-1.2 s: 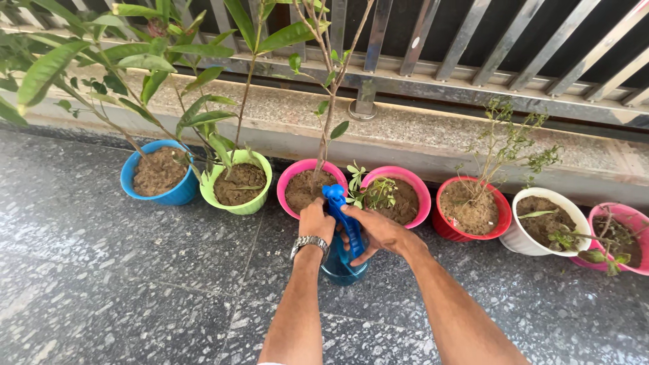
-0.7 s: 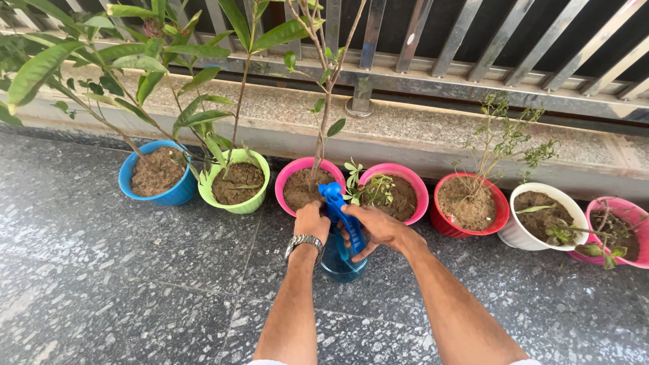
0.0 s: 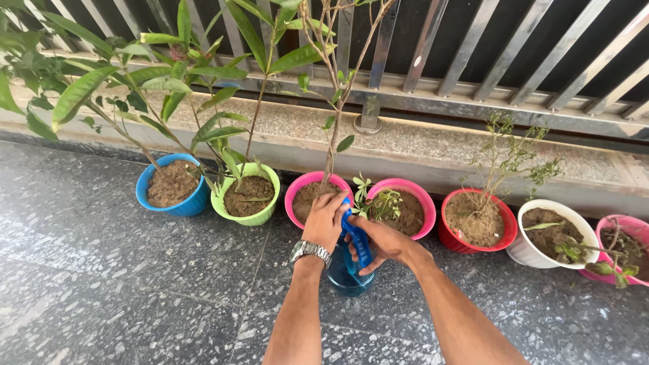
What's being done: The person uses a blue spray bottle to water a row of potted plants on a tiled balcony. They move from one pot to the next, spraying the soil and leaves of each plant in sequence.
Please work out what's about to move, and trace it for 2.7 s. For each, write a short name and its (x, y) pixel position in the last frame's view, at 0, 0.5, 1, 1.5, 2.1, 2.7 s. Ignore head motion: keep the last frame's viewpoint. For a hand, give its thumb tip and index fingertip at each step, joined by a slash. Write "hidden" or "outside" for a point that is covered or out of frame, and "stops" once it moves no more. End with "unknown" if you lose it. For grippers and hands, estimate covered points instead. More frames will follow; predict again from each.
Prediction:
left hand: (345, 205)/(347, 192) (349, 181)/(346, 170) (350, 178)/(333, 176) (340, 196)/(347, 176) (338, 207)/(350, 189) (349, 196)/(341, 185)

